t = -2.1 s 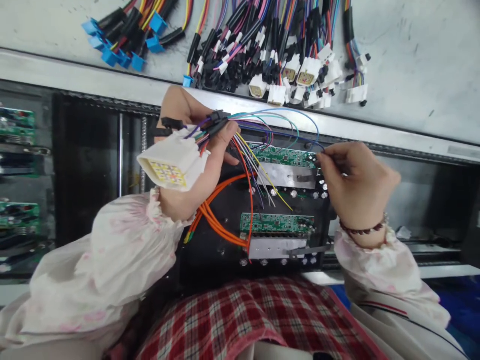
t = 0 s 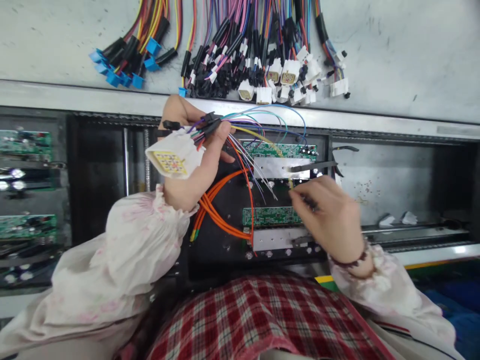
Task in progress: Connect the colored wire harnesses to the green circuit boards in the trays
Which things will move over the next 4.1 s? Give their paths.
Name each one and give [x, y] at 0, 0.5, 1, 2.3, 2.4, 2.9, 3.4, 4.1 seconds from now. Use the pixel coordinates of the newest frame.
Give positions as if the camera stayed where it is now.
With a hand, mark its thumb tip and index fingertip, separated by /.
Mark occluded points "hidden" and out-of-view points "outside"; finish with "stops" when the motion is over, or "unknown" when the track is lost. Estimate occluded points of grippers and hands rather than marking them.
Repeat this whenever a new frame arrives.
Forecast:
wire harness with large white connector: [209, 135] [211, 133] [203, 132] [209, 132] [215, 128] [215, 132] [216, 132] [221, 129]
right hand: [297, 193]/[295, 196] [309, 144]/[309, 144] [262, 166]/[265, 173] [285, 163]/[287, 166] [299, 150]/[297, 153] [293, 142]/[295, 144] [292, 142]/[292, 143] [286, 142]/[285, 143]

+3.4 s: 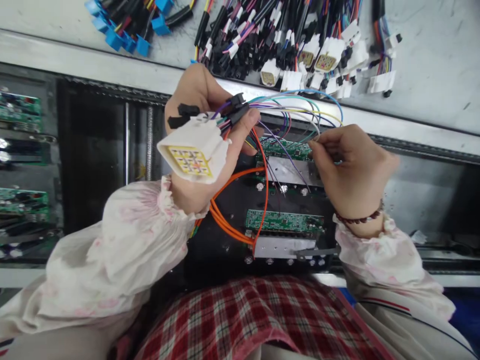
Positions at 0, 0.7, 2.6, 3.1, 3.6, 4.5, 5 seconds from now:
wire harness with large white connector: [229, 122] [235, 119] [217, 120] [221, 125] [231, 124] [235, 118] [250, 144]
left hand: [278, 110]/[242, 115] [266, 110]/[249, 127] [263, 99]/[237, 118] [263, 108]/[241, 120] [261, 102]/[234, 108] [263, 103]/[243, 110] [253, 125]/[254, 129]
right hand: [315, 145]/[314, 146] [309, 144]/[308, 145] [359, 160]/[361, 158] [356, 157]/[364, 154] [286, 144]/[286, 142] [288, 161]/[293, 164] [322, 144]/[322, 144]

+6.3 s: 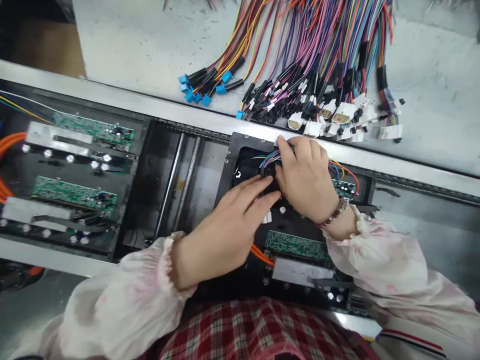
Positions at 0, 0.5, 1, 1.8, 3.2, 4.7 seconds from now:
wire harness with large white connector: [266, 170] [257, 154] hidden hidden [236, 198] [236, 198]
wire harness with black connectors: hidden hidden [284, 125] [281, 154] [250, 139] [245, 140]
left hand: [250, 212]/[277, 190] [244, 203]/[257, 182] [311, 163]/[327, 152] [308, 165]/[283, 148] [275, 143]/[261, 143] [280, 144]/[255, 139]
right hand: [281, 164]/[279, 139] [308, 89]/[310, 74] [326, 181]/[340, 114] [315, 181]/[313, 183] [342, 186]/[341, 181] [318, 192]/[321, 191]

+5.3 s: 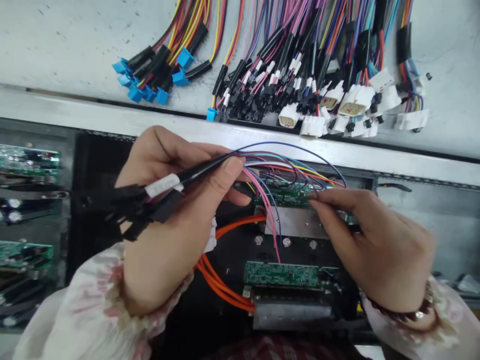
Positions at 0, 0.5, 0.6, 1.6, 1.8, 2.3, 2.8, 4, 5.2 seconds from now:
wire harness with black connectors: [206, 168] [201, 174] [199, 174] [238, 164] [225, 153] [233, 160] [226, 159] [251, 163] [229, 178]
left hand: [249, 159]/[217, 168] [245, 160]/[210, 175] [242, 160]/[209, 174] [265, 160]/[222, 165] [261, 159]/[222, 163] [263, 163]/[218, 171] [267, 164]/[216, 170] [276, 171]/[229, 173] [259, 169]/[231, 174]
right hand: [326, 213]/[323, 205] [316, 208]/[317, 205] [316, 209]/[317, 206] [322, 218]/[321, 210] [324, 209]/[323, 204] [308, 198]/[305, 198] [305, 200]/[305, 198] [300, 190]/[299, 178] [320, 206]/[321, 202]

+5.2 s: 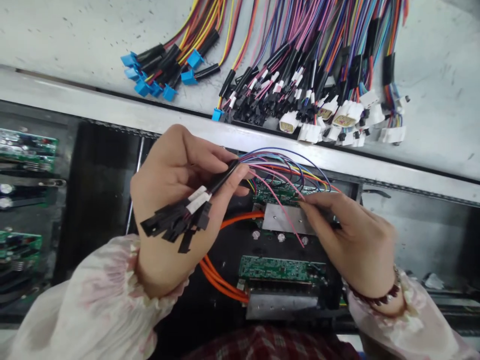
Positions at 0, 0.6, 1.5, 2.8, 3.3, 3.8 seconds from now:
wire harness with black connectors: [223, 178] [242, 170] [243, 176] [182, 146] stops
wire harness with blue connector: hidden hidden hidden outside [172, 223] [190, 215]
left hand: [253, 173]/[227, 176] [263, 180]/[231, 182] [259, 174]/[232, 181] [238, 2]/[202, 10] [212, 219]/[196, 215] [220, 228]/[194, 214]
right hand: [307, 208]/[307, 205] [296, 195]/[291, 194] [294, 192]/[293, 165] unknown

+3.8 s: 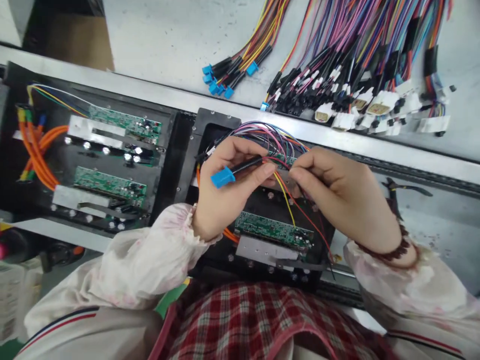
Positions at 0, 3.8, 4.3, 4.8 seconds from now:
wire harness with blue connector: [257, 162] hidden [200, 135] [221, 127]

